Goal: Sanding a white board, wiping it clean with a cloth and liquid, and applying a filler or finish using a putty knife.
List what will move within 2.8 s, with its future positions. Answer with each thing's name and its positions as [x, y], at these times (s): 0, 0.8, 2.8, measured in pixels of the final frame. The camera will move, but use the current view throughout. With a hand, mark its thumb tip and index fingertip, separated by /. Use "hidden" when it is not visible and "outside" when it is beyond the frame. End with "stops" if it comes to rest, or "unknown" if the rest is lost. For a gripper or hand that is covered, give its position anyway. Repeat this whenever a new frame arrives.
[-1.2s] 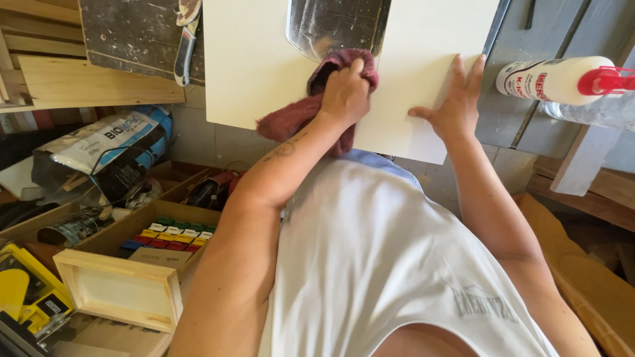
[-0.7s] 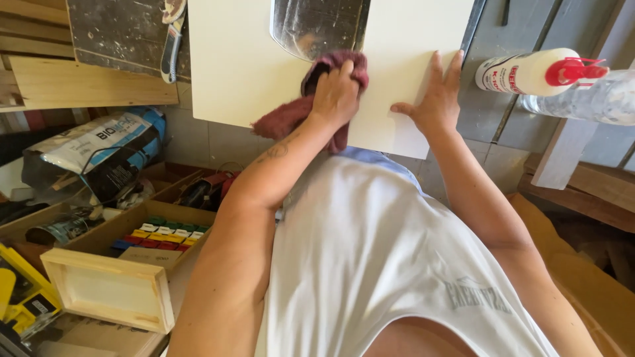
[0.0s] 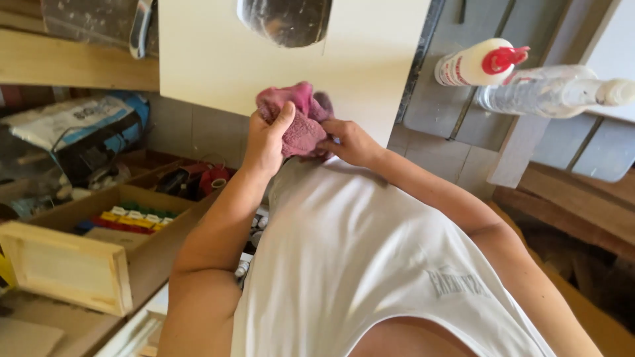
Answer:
pink cloth: [296, 119] [10, 35] outside
left hand: [297, 107]/[296, 116] [15, 39]/outside [171, 29]/[178, 41]
right hand: [316, 153]/[315, 132] [313, 91]/[334, 58] outside

